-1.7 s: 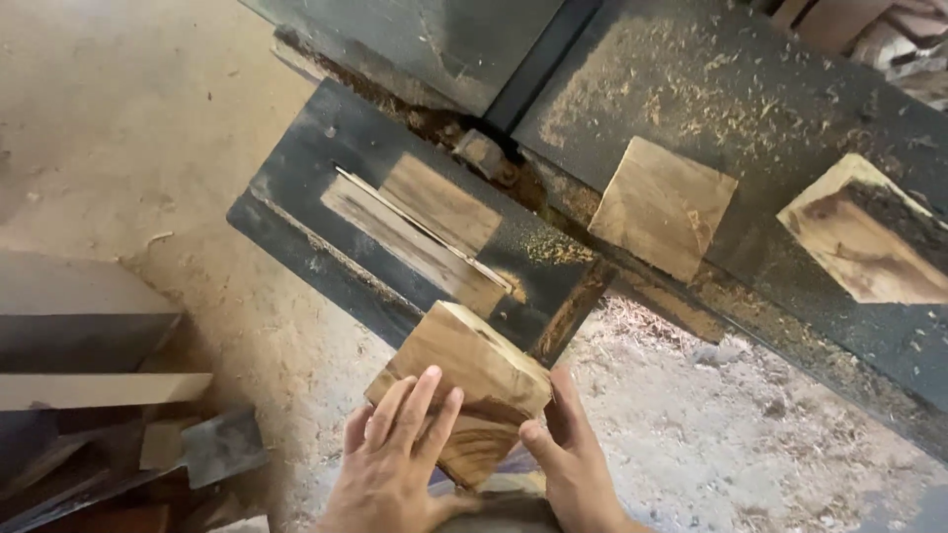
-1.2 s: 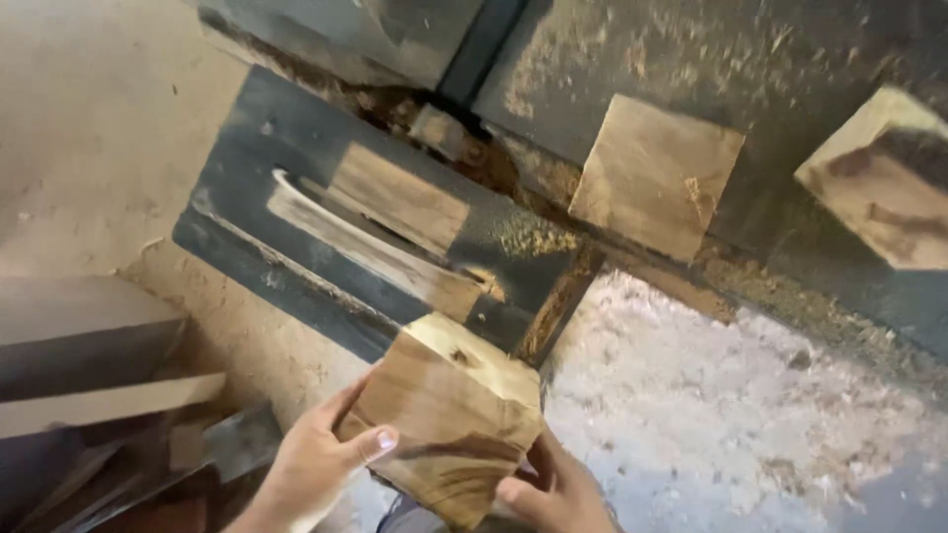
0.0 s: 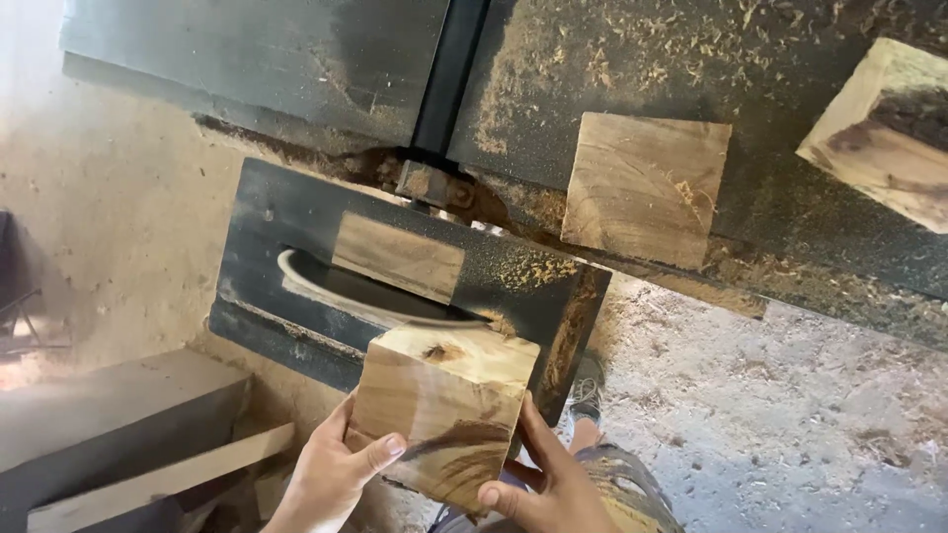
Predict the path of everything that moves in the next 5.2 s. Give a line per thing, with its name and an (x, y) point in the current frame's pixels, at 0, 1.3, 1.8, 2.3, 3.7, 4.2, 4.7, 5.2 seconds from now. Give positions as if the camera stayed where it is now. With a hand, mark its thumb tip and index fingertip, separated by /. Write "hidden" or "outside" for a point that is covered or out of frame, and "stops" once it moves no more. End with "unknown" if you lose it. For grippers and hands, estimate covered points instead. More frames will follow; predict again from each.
thick wooden block with bark edge: (441, 415) (407, 400) (396, 392) (387, 390) (361, 386) (295, 378) (281, 416) (372, 456)
left hand: (403, 439)/(394, 393) (366, 414)/(361, 374) (354, 409)/(349, 368) (346, 405)/(345, 369) (317, 401)/(321, 358) (249, 399)/(266, 366) (234, 456)/(233, 376) outside/(292, 497)
right hand: (484, 483)/(521, 392) (446, 462)/(484, 371) (431, 457)/(459, 365) (420, 453)/(451, 359) (388, 447)/(419, 365) (330, 424)/(370, 347) (309, 490)/(334, 427) (454, 510)/(463, 521)

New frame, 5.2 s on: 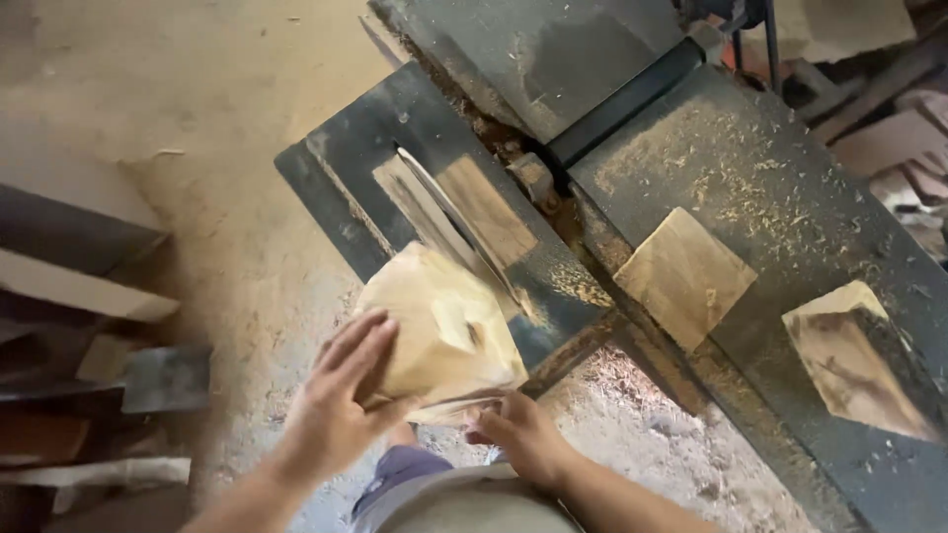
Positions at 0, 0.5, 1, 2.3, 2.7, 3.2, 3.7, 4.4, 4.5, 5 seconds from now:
thick wooden block with bark edge: (440, 333) (485, 391) (451, 426) (479, 442) (440, 464) (455, 446) (477, 436) (508, 427) (520, 427) (547, 410)
left hand: (418, 406)/(389, 320) (502, 481)/(486, 415) (397, 436)/(393, 380) (400, 461)/(421, 421) (357, 518)/(335, 448) (427, 517)/(361, 449) (480, 494)/(405, 445) (492, 513)/(432, 432) (522, 505)/(454, 444) (578, 498)/(490, 438)
right hand: (466, 414)/(462, 428) (538, 466)/(533, 483) (519, 468)/(526, 507) (542, 462)/(555, 475) (501, 492)/(506, 472) (522, 448)/(523, 428) outside/(528, 420) (570, 423)/(558, 405) (585, 405)/(572, 400) (592, 364)/(594, 357)

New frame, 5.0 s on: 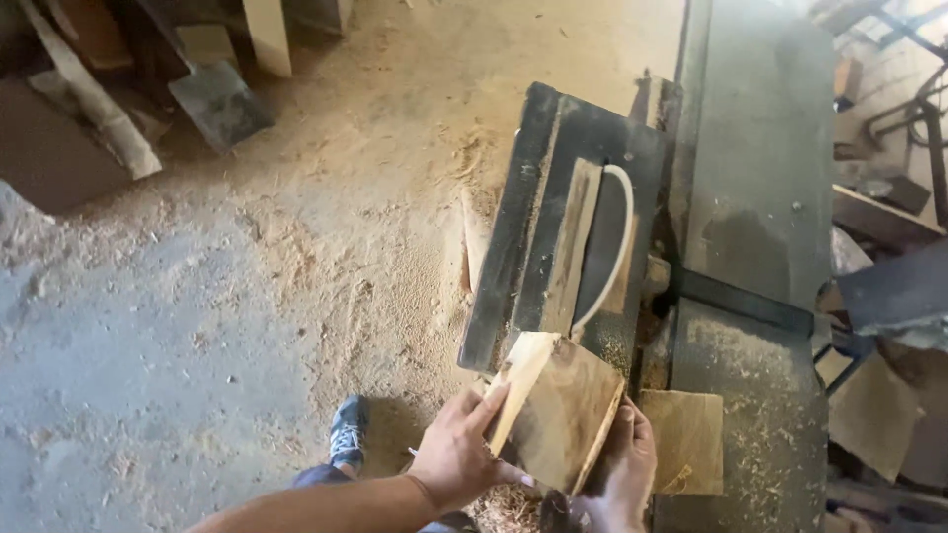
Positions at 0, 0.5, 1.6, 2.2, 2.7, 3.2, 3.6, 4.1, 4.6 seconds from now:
thick wooden block with bark edge: (557, 410) (565, 395) (572, 380) (572, 383) (605, 415) (581, 422) (573, 410) (582, 395) (590, 388)
left hand: (529, 485)/(502, 384) (556, 474)/(509, 374) (557, 457)/(515, 360) (561, 460)/(516, 367) (597, 449)/(563, 375) (566, 472)/(544, 401) (561, 460)/(537, 392) (565, 442)/(545, 375) (570, 431)/(552, 365)
right hand: (618, 416)/(614, 415) (641, 395)/(622, 384) (635, 402)/(629, 372) (641, 408)/(635, 377) (666, 438)/(646, 398) (641, 435)/(633, 403) (639, 429)/(630, 401) (640, 418)/(633, 390) (640, 409)/(634, 381)

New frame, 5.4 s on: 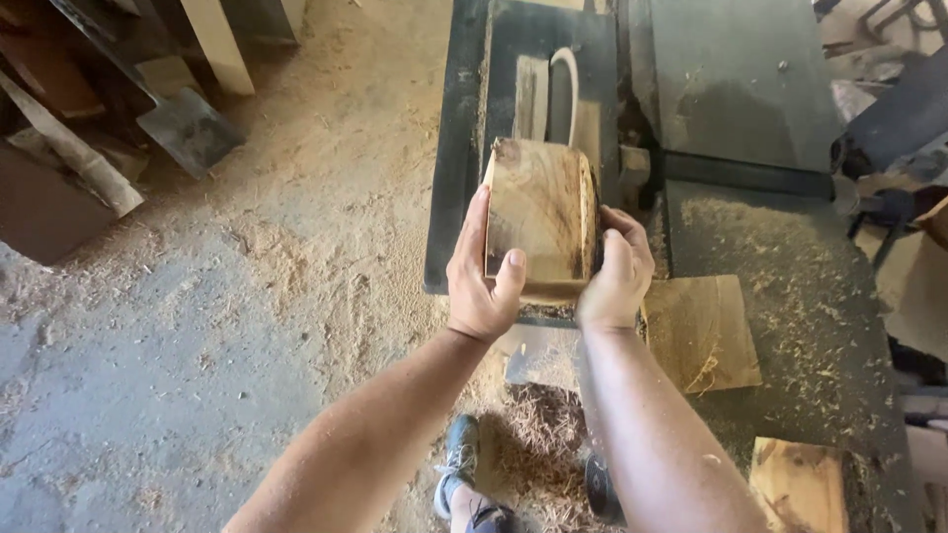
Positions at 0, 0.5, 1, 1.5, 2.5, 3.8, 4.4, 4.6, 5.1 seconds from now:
thick wooden block with bark edge: (539, 216) (544, 208) (543, 197) (541, 192) (540, 176) (547, 170) (544, 175) (542, 174) (541, 167)
left hand: (517, 257)/(486, 191) (521, 243)/(490, 181) (518, 230)/(489, 168) (518, 223)/(490, 166) (516, 203)/(488, 146) (536, 202)/(494, 131) (532, 217)/(550, 161) (536, 211)/(547, 159) (535, 203)/(548, 151)
right hand: (611, 237)/(602, 212) (614, 228)/(605, 203) (612, 217)/(605, 191) (609, 211)/(602, 187) (609, 193)/(601, 169) (609, 184)/(604, 165) (609, 184)/(600, 159) (608, 183)/(601, 159) (606, 176)/(597, 154)

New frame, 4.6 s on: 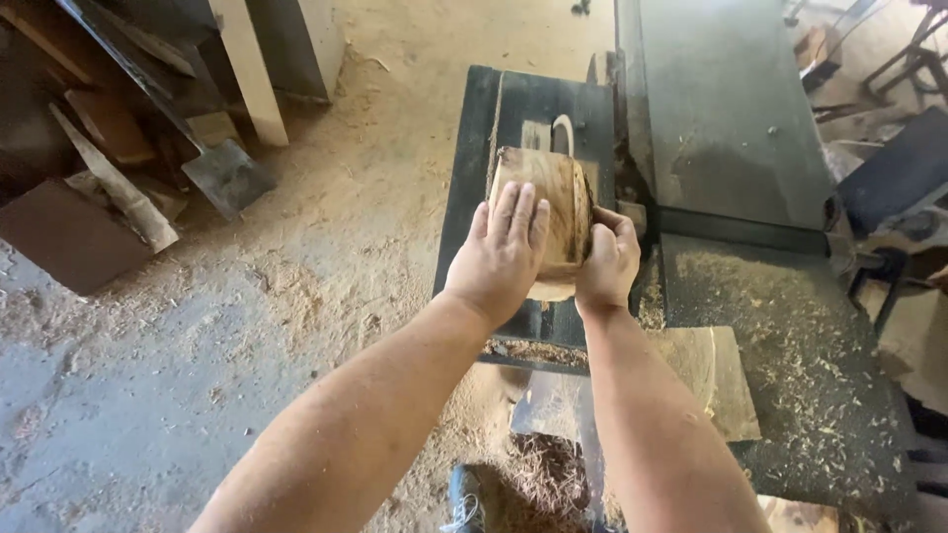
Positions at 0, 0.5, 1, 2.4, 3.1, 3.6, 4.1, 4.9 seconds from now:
thick wooden block with bark edge: (539, 219) (538, 213) (539, 206) (538, 194) (535, 182) (534, 174) (535, 162) (534, 141)
left hand: (533, 252)/(543, 207) (532, 245)/(544, 200) (533, 237)/(544, 196) (534, 219)/(544, 180) (536, 206)/(545, 168) (533, 196)/(544, 161) (536, 185)/(544, 150) (538, 165)/(547, 132)
right hand: (598, 229)/(593, 208) (596, 223)/(589, 203) (594, 215)/(590, 196) (590, 202)/(587, 182) (584, 189)/(581, 170) (582, 178)/(581, 161) (581, 167)/(579, 150) (580, 145)/(579, 130)

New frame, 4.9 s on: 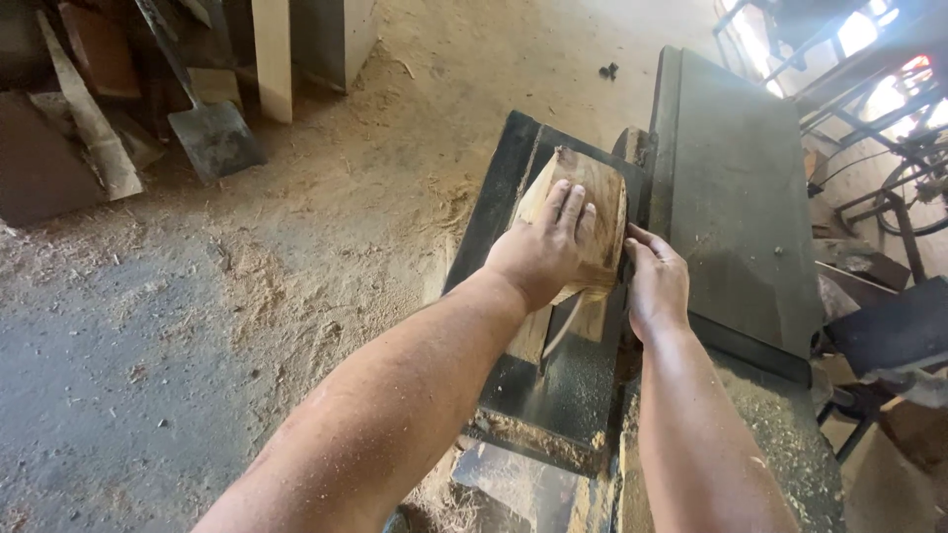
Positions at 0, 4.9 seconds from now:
thick wooden block with bark edge: (572, 221) (585, 28)
left hand: (570, 246)/(588, 215) (567, 63)/(607, 32)

